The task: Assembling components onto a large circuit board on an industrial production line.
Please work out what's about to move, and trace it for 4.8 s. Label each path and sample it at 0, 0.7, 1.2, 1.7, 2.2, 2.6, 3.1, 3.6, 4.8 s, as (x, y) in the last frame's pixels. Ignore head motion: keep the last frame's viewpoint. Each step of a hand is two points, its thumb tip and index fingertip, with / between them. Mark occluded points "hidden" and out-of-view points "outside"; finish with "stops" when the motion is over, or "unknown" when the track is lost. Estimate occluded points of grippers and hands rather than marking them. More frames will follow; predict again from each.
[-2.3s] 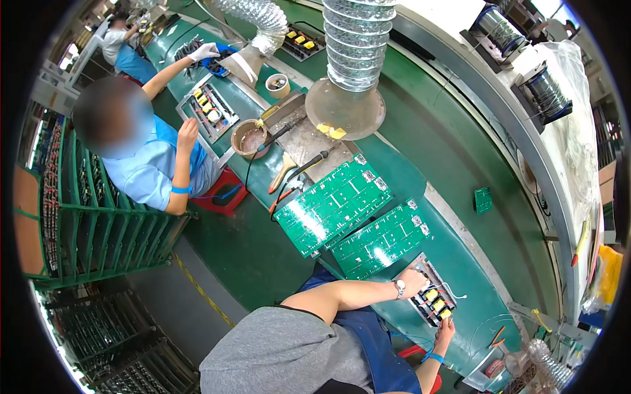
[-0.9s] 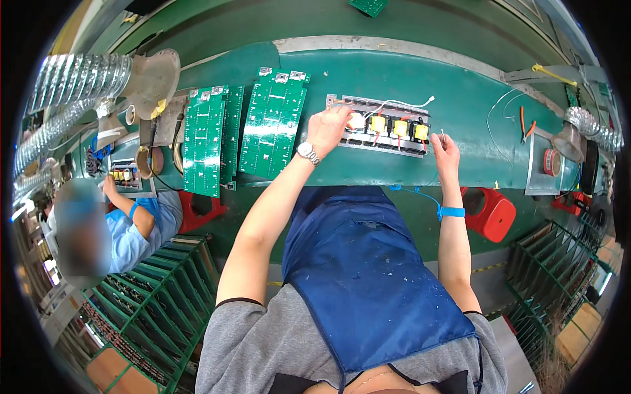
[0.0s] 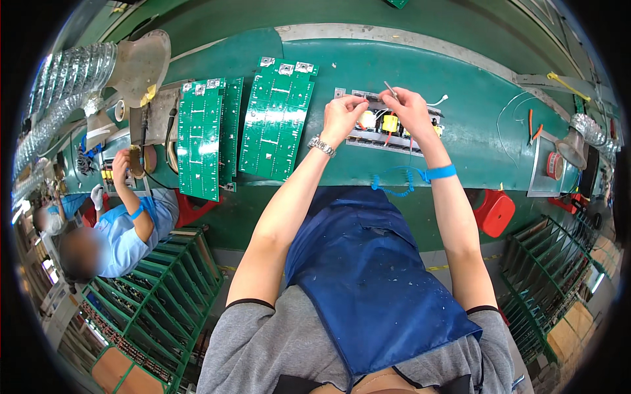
small metal pliers: (392, 93) (367, 84) (452, 101) (446, 114) (450, 113) (430, 120) (421, 118) hidden (409, 113)
left hand: (366, 106)/(363, 102) (366, 105)/(362, 102) (366, 104)/(360, 100) (368, 102)/(359, 103) (372, 102)/(361, 100) (397, 112)/(394, 113) (394, 115)/(393, 112) (390, 124)/(394, 116) (395, 117)/(387, 113)
right hand: (383, 99)/(385, 96) (359, 92)/(368, 93) (436, 106)/(442, 102) (435, 113)/(440, 120) (437, 108)/(443, 116) (416, 116)/(419, 117) (414, 116)/(420, 110) (411, 123)/(407, 114) (399, 117)/(404, 118)

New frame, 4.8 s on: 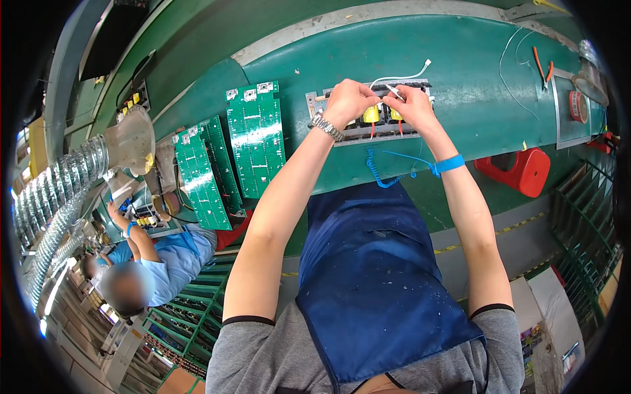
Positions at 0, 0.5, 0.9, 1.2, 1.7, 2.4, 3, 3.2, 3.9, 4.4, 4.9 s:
small metal pliers: (394, 92) (397, 93) (395, 94) (398, 93) (378, 115) (409, 78) (402, 77) (396, 81) (411, 84) (413, 94) (404, 91)
left hand: (379, 102)/(371, 99) (373, 102)/(373, 99) (377, 101)/(376, 98) (372, 99)/(368, 96) (355, 85)/(379, 98) (384, 103)/(378, 92) (392, 96)/(389, 96) (389, 97)/(386, 95) (381, 103)/(377, 90) (375, 101)/(367, 90) (375, 98)/(370, 97)
right hand: (384, 100)/(391, 99) (385, 99)/(390, 98) (385, 97)/(392, 96) (383, 99)/(391, 99) (367, 126)/(370, 112) (395, 81)/(402, 85) (391, 81)/(403, 84) (386, 84)/(397, 85) (397, 95)/(404, 86) (402, 96)/(406, 93) (394, 91)/(397, 86)

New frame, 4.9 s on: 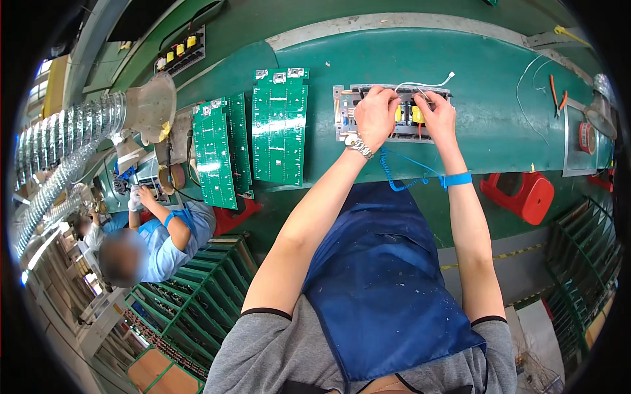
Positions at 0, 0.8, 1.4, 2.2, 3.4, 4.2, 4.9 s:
small metal pliers: (426, 98) (412, 98) (409, 96) (416, 99) (413, 94) (409, 163) (432, 166)
left hand: (399, 100)/(394, 99) (397, 101)/(399, 101) (399, 102)/(393, 98) (397, 104)/(395, 98) (399, 101)/(393, 96) (389, 136)/(413, 135) (414, 166)/(416, 168)
right hand: (417, 97)/(420, 93) (406, 103)/(407, 98) (406, 101)/(407, 98) (409, 101)/(412, 98) (406, 98)/(410, 93) (397, 165)/(404, 155) (419, 166)/(422, 163)

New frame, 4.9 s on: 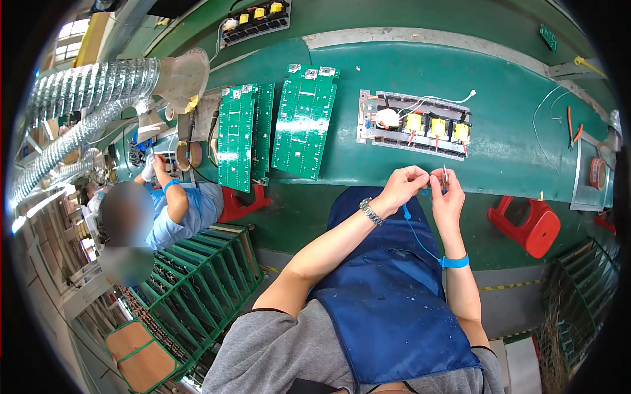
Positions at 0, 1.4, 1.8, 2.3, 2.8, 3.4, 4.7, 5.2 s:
small metal pliers: (445, 178) (457, 168) (473, 169) (476, 170) (465, 164) (467, 159) (456, 149) (452, 148)
left hand: (428, 176)/(430, 179) (430, 150)/(435, 147) (430, 152)/(433, 147) (431, 152)/(435, 147) (431, 153)/(435, 147) (431, 154)/(436, 148) (438, 148)/(439, 145) (440, 147)/(440, 146)
right hand: (433, 177)/(436, 174) (447, 168)/(457, 164) (464, 162)/(469, 163) (467, 160)/(472, 162) (460, 152)/(465, 155) (469, 161)/(463, 147) (453, 151)/(458, 144) (456, 153)/(456, 144)

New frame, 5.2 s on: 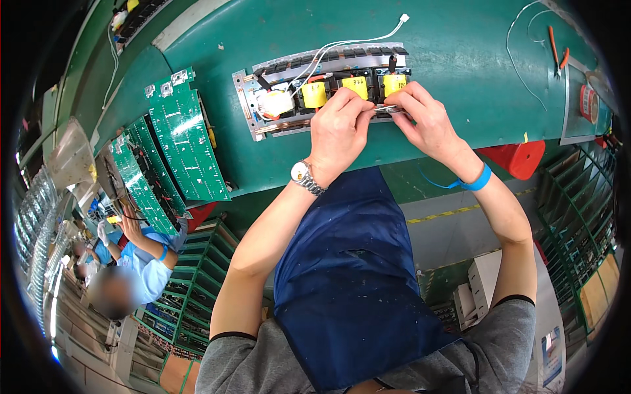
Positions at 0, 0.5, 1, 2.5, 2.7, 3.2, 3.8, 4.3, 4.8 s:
small metal pliers: (388, 108) (392, 107) (388, 105) (326, 133) (323, 127) (320, 119) (326, 118) (321, 114) (320, 119)
left hand: (369, 112)/(368, 111) (370, 109)/(369, 104) (370, 109)/(369, 104) (273, 129)/(286, 117) (265, 123)/(284, 112) (280, 123)/(273, 119) (287, 124)/(291, 118) (298, 123)/(291, 120) (301, 120)/(295, 118)
right hand: (396, 113)/(393, 102) (388, 112)/(389, 101) (389, 109)/(389, 100) (338, 126)/(323, 118) (334, 120)/(327, 115) (330, 117)/(323, 112) (326, 122)/(323, 112) (318, 119)/(323, 111) (324, 120)/(322, 114)

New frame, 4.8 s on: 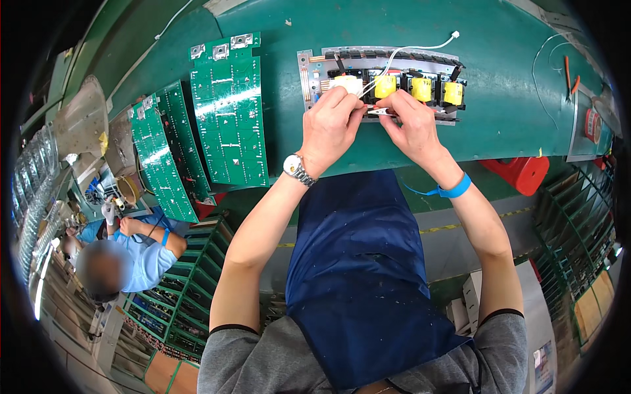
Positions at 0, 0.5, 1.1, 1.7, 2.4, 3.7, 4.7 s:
small metal pliers: (381, 112) (380, 114) (379, 110) (375, 119) (382, 108) (381, 114) (392, 188)
left hand: (362, 110)/(358, 107) (361, 110)/(357, 108) (362, 112)/(361, 107) (359, 112)/(366, 105) (363, 111)/(363, 103) (363, 107)/(364, 101) (358, 145)/(400, 142)
right hand: (383, 114)/(384, 107) (382, 116)/(382, 108) (382, 115)/(383, 105) (379, 122)/(379, 111) (377, 109)/(382, 102) (376, 115)/(379, 104) (378, 193)/(384, 181)

